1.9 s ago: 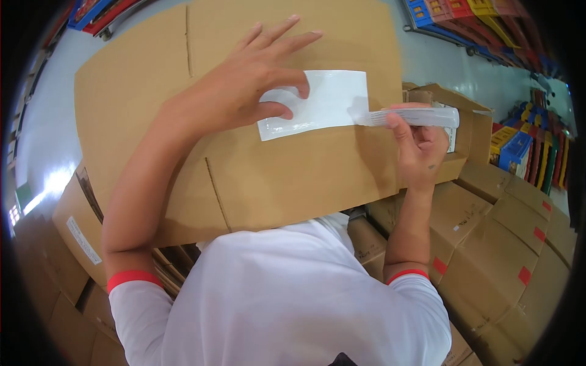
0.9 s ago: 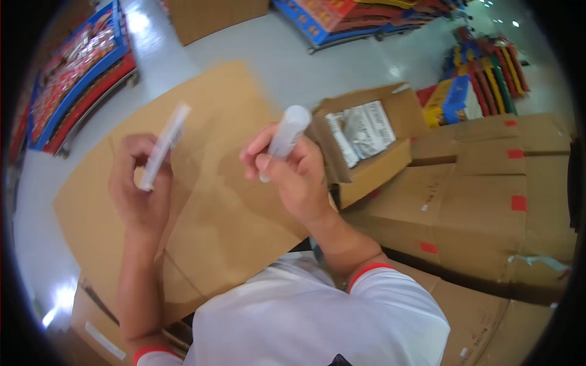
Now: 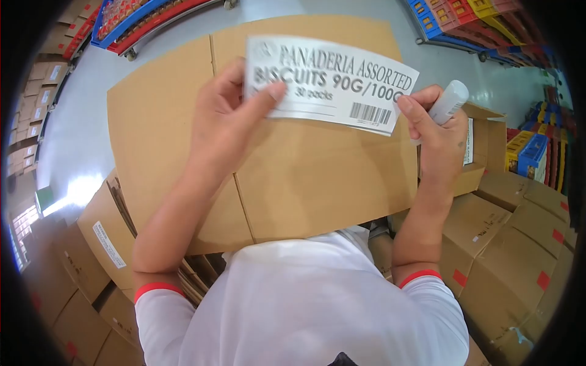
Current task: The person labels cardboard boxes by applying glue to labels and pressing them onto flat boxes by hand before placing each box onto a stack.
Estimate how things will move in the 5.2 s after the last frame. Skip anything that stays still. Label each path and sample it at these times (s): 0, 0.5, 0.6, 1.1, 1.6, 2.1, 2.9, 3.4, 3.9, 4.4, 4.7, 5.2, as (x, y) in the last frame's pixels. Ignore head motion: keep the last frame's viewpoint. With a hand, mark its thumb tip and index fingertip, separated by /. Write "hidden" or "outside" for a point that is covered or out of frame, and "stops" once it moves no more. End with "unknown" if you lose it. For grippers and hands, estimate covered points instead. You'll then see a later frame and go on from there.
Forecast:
clear glue tube: (442, 109) (404, 103) (403, 103) (409, 104) (377, 99) (296, 97) (408, 134) (428, 127) (420, 120) (443, 123) (427, 97) (440, 101)
white printed biscuit label: (330, 84) (339, 116) (341, 117) (340, 117) (340, 115) (344, 114) (337, 116) (334, 110) (335, 117) (326, 114) (109, 163) (115, 253)
flattened cardboard box: (261, 133) (261, 133) (261, 133) (261, 133) (261, 133) (261, 133) (261, 133) (261, 133) (263, 129) (235, 140) (131, 189) (133, 264)
left hand: (279, 87)/(278, 72) (297, 130)/(288, 119) (296, 130)/(288, 119) (296, 130)/(291, 77) (295, 134)/(292, 86) (266, 118)/(262, 71) (288, 203)/(294, 153) (395, 156)/(400, 104) (184, 143)/(151, 111) (101, 189)/(103, 186) (112, 287)/(112, 283) (170, 326)/(181, 331)
right hand: (404, 97)/(408, 104) (387, 110)/(393, 109) (387, 109)/(393, 108) (388, 103)/(400, 92) (377, 114)/(387, 93) (307, 116)/(313, 111) (409, 112)/(410, 102) (440, 110)/(431, 97) (412, 118)/(418, 115) (426, 113)/(423, 106) (404, 88)/(399, 68) (415, 90)/(411, 72)

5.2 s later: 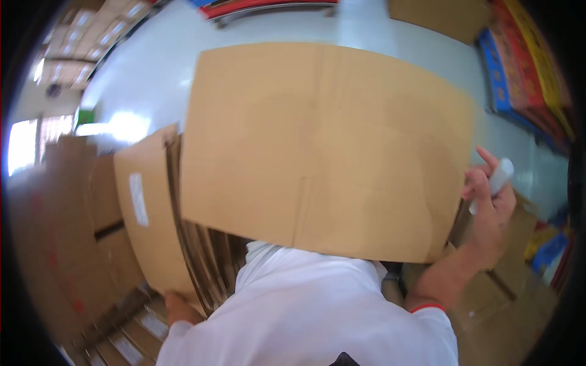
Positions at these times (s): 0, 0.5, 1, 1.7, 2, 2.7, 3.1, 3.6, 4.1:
clear glue tube: (493, 185) (528, 225) (480, 195) (514, 221) (435, 213) (438, 139) (444, 145) (390, 175) (391, 154)
flattened cardboard box: (151, 215) (149, 192) stops
white printed biscuit label: hidden hidden hidden (495, 207) (455, 165) (396, 162) (392, 161) (397, 157) (394, 156)
left hand: (161, 284)/(168, 292) (151, 166)/(140, 153) (173, 158)/(157, 139) (151, 115)/(134, 96) (359, 162)/(398, 148) (351, 173)/(375, 169) (387, 234)/(405, 196) (381, 240)/(393, 205) (384, 232)/(395, 201)
right hand: (477, 169)/(479, 150) (520, 214)/(521, 221) (474, 199)/(484, 197) (509, 212)/(510, 213) (441, 201)/(449, 191) (445, 136)/(433, 123) (444, 143)/(442, 124) (367, 184)/(369, 170) (367, 161)/(370, 153)

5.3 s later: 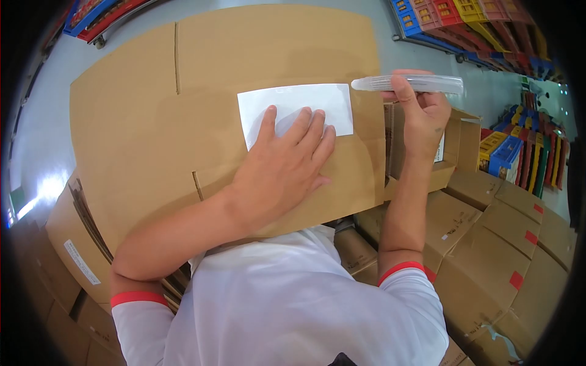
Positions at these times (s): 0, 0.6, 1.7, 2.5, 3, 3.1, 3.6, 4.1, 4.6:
clear glue tube: (408, 84) (395, 125) (396, 127) (417, 158) (342, 110) (350, 109) (385, 99) (371, 100) (403, 97)
white printed biscuit label: (296, 113) (297, 115) (299, 117) (283, 95) (190, 37) (194, 43) (306, 111) (305, 114) (301, 115)
left hand: (323, 178)/(325, 131) (277, 139)/(280, 124) (265, 126)/(275, 108) (285, 116)/(283, 87) (152, 42)/(152, 16) (146, 49)/(148, 22) (254, 116)/(240, 109) (252, 113)/(240, 110) (254, 147)/(260, 105)
right hand: (392, 76)/(392, 73) (370, 126)/(377, 121) (375, 125)/(377, 123) (412, 150)/(412, 129) (310, 87)/(304, 86) (311, 82)/(309, 88) (364, 106)/(370, 107) (356, 108)/(362, 104) (395, 95)/(398, 86)

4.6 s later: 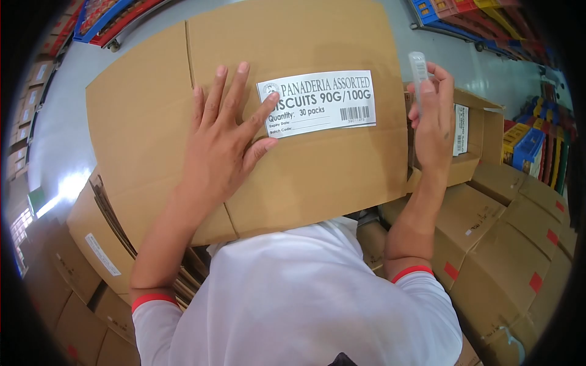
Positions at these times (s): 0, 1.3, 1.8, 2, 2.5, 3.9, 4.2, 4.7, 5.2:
clear glue tube: (421, 82) (323, 136) (413, 114) (419, 117) (410, 120) (377, 84) (509, 131) (431, 111) (430, 109)
white printed biscuit label: (318, 102) (317, 104) (313, 100) (315, 105) (319, 105) (102, 255) stops
flattened cardboard box: (244, 119) (244, 119) (244, 119) (244, 119) (240, 122) (113, 252) (88, 242) stops
left hand: (271, 137)/(275, 94) (262, 181)/(266, 137) (374, 132)/(377, 75) (376, 182)/(393, 130) (114, 159)/(91, 152) (127, 307)/(129, 318) (60, 198)/(58, 200) (205, 53)/(205, 32) (204, 58)/(206, 41)
right hand: (413, 80)/(416, 71) (323, 144)/(323, 121) (426, 97)/(417, 80) (435, 101)/(423, 79) (423, 103)/(416, 85) (374, 56)/(370, 30) (514, 114)/(515, 99) (425, 117)/(437, 114) (424, 112)/(432, 106)

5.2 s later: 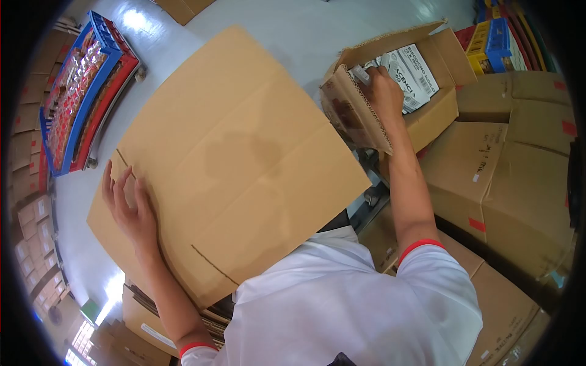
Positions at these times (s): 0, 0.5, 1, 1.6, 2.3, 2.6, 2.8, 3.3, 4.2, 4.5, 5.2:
clear glue tube: (363, 77) (300, 142) (302, 121) (218, 118) (199, 211) (164, 172) (197, 206) (171, 163) (277, 86) (298, 122) (206, 199)
white printed biscuit label: hidden (285, 83) (214, 170) (212, 173) (229, 157) (227, 164) (230, 156) (226, 163) (229, 164) (223, 168) (215, 175)
left hand: (135, 181)/(129, 168) (179, 193)/(165, 167) (194, 212)/(198, 210) (238, 222)/(235, 200) (286, 227)/(271, 199) (283, 219)/(267, 184) (285, 224)/(270, 188) (284, 212)/(265, 176) (286, 206)/(263, 160) (242, 203)/(228, 179) (202, 191)/(196, 183)
right hand: (359, 84)/(365, 72) (287, 134)/(287, 120) (342, 85)/(291, 100) (212, 120)/(208, 108) (198, 224)/(188, 217) (165, 187)/(162, 182) (196, 221)/(190, 213) (167, 181)/(169, 169) (257, 96)/(263, 84) (281, 136)/(283, 126) (199, 218)/(196, 210)

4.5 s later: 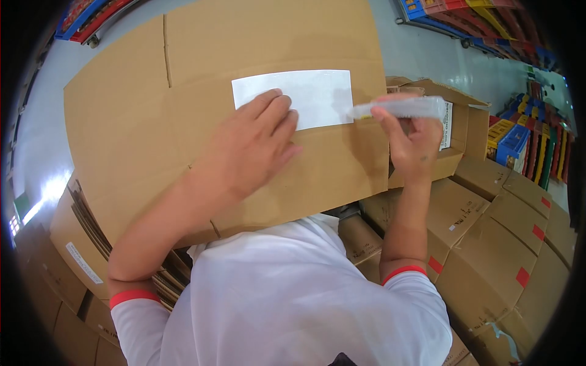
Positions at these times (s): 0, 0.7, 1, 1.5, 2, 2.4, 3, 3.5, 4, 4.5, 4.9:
clear glue tube: (398, 109) (292, 118) (327, 112) (425, 121) (410, 150) (334, 81) (328, 77) (418, 87) (378, 83) (396, 78) (351, 79)
white printed biscuit label: (295, 101) (286, 102) (286, 104) (306, 102) (275, 96) (152, 26) (155, 37) (304, 82) (304, 97) (300, 97) (299, 96)
left hand: (288, 147)/(295, 114) (251, 111)/(256, 97) (254, 114)/(260, 97) (256, 111)/(262, 99) (288, 129)/(299, 95) (109, 41)/(103, 14) (100, 53)/(107, 19) (237, 97)/(220, 96) (250, 114)/(236, 112) (243, 121)/(247, 73) (242, 116)/(247, 76)
right hand: (376, 110)/(381, 103) (256, 135)/(262, 124) (299, 123)/(304, 115) (416, 114)/(417, 103) (380, 145)/(398, 125) (299, 64)/(294, 63) (285, 50)/(279, 53) (379, 83)/(381, 86) (361, 89)/(367, 86) (386, 77)/(392, 74) (354, 92)/(358, 74)

